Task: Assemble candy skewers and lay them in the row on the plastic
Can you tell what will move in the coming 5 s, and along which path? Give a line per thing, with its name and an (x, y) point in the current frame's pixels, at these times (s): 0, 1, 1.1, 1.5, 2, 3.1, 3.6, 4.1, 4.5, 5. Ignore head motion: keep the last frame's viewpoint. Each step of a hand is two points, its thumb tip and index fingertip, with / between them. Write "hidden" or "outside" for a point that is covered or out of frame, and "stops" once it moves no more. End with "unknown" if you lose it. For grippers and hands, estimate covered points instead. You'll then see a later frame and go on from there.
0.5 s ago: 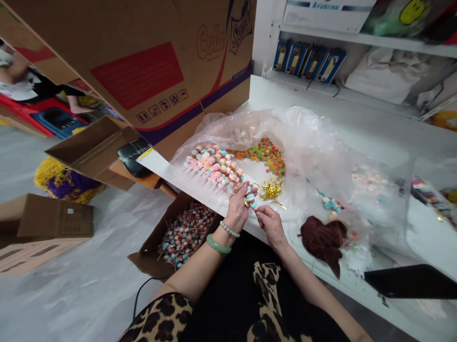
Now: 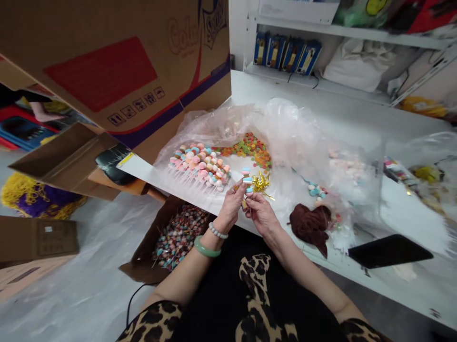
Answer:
pastel marshmallow candy skewer: (248, 184) (260, 182) (260, 180) (261, 176) (249, 187) (250, 196) (244, 196) (244, 198) (242, 196) (240, 196)
left hand: (248, 182)/(250, 182) (259, 191)/(253, 195) (257, 189)/(251, 196) (255, 188)/(251, 193) (227, 177)/(230, 179) (235, 182)/(235, 184) (240, 186)/(242, 190) (243, 191)/(244, 196) (239, 188)/(241, 193) (234, 185)/(235, 188)
right hand: (247, 200)/(248, 197) (261, 192)/(261, 193) (259, 194)/(260, 197) (263, 189)/(263, 188) (262, 207)/(261, 210) (270, 208)/(263, 213) (254, 211)/(256, 213) (251, 212)/(253, 212) (252, 210)/(251, 210) (253, 208)/(253, 210)

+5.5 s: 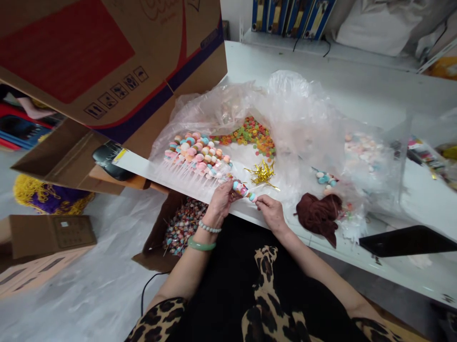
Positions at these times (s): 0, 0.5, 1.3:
left hand: (235, 178)/(239, 183) (245, 188)/(243, 192) (234, 177)/(241, 183)

